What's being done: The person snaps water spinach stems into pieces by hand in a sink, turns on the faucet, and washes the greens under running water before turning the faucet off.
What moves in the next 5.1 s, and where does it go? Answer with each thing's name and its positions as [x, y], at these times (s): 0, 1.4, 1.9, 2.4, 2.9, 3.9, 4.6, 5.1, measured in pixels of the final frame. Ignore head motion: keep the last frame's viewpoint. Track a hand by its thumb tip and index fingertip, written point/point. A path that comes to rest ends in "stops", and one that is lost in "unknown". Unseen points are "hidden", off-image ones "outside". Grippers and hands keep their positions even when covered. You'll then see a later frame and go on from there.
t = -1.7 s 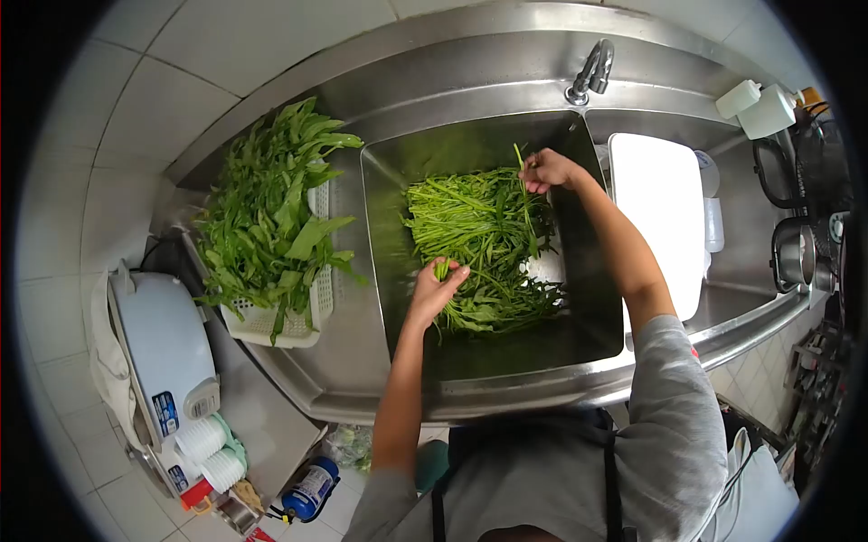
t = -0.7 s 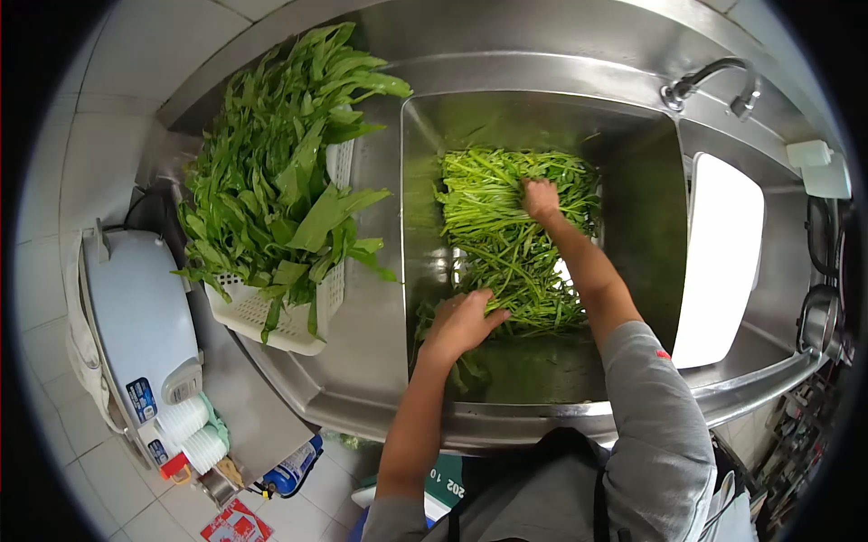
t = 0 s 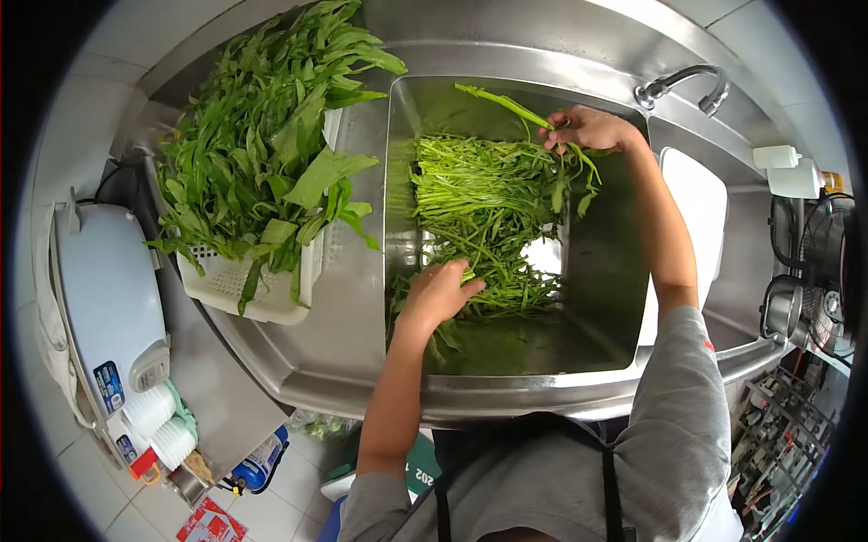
bunch of water spinach: [445, 295] [491, 279] [468, 273] [473, 268] [454, 261] [633, 203] [613, 194] [592, 172]
thick leafy water spinach stalk: [542, 125] [518, 141] [485, 116] [489, 109] [509, 138] hidden hidden hidden
left hand: [480, 285]/[462, 268] [518, 260]/[507, 254] [481, 230]/[482, 234] [487, 234]/[483, 230] [447, 225]/[452, 225] [655, 175]/[642, 165] [633, 182]/[630, 173] [605, 126]/[599, 137]
right hand: [551, 139]/[544, 138] [496, 131]/[514, 128] [461, 129]/[490, 121] [468, 142]/[493, 136] [475, 153]/[497, 158] [691, 121]/[688, 106] [609, 134]/[606, 129] [585, 175]/[588, 164]

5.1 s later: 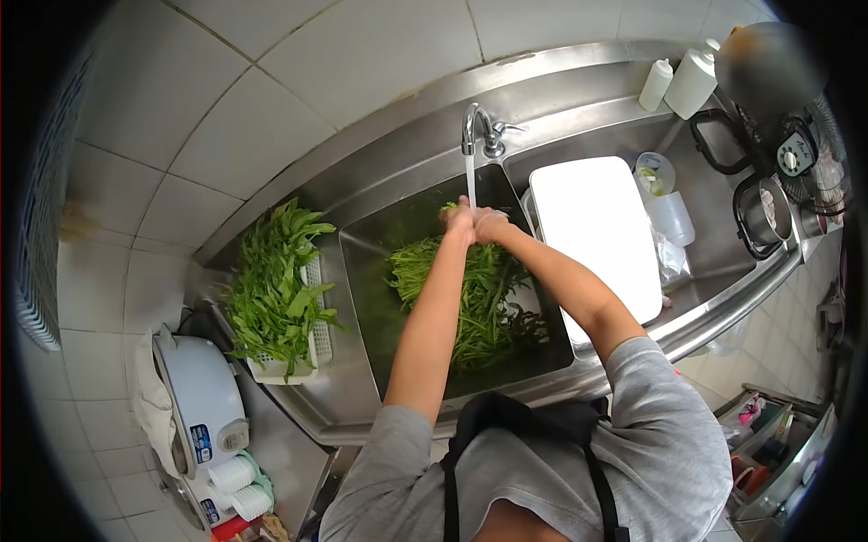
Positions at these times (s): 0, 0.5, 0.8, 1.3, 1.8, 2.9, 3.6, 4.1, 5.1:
bunch of water spinach: [475, 230] [478, 225] [453, 223] [462, 224] [495, 215] [479, 235] [479, 227] [480, 234] [471, 237]
left hand: [464, 195]/[469, 203] [471, 195]/[463, 196] [442, 197]/[435, 204] [443, 198]/[441, 209] [489, 191]/[480, 194] [462, 209]/[458, 211] [481, 205]/[467, 207] [475, 216]/[465, 209] [464, 215]/[456, 218]
right hand: [467, 236]/[473, 225] [464, 218]/[468, 217] [462, 211]/[469, 204] [473, 203]/[471, 214] [498, 211]/[498, 216] [483, 214]/[484, 221] [477, 234]/[478, 226] [475, 224]/[472, 226] [480, 223]/[478, 218]

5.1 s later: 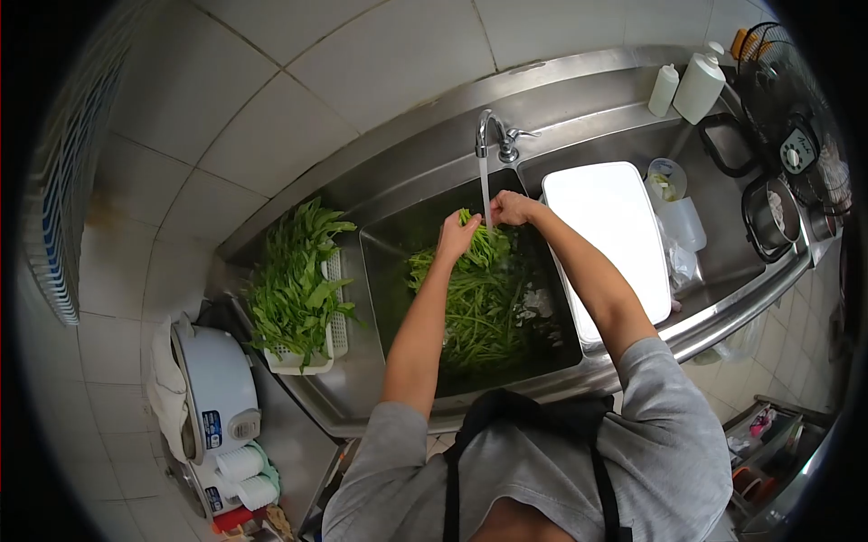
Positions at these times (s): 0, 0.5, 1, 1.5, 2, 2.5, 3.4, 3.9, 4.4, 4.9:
bunch of water spinach: [486, 237] [494, 239] [492, 232] [494, 224] [485, 252] [494, 260] [444, 277] [443, 279] [423, 272] [424, 273]
left hand: [478, 216]/[472, 218] [489, 204]/[480, 210] [484, 203]/[466, 203] [486, 197]/[466, 194] [483, 216]/[479, 219] [488, 238]/[482, 236] [434, 246]/[435, 254] [435, 248]/[432, 253] [415, 241]/[415, 243] [406, 234]/[405, 238]
right hand: [494, 224]/[492, 219] [506, 213]/[508, 212] [498, 225]/[503, 236] [501, 224]/[505, 226] [489, 190]/[479, 200] [536, 117]/[528, 119] [470, 244]/[467, 240] [459, 258]/[457, 233] [432, 291]/[426, 233] [417, 263]/[409, 265]

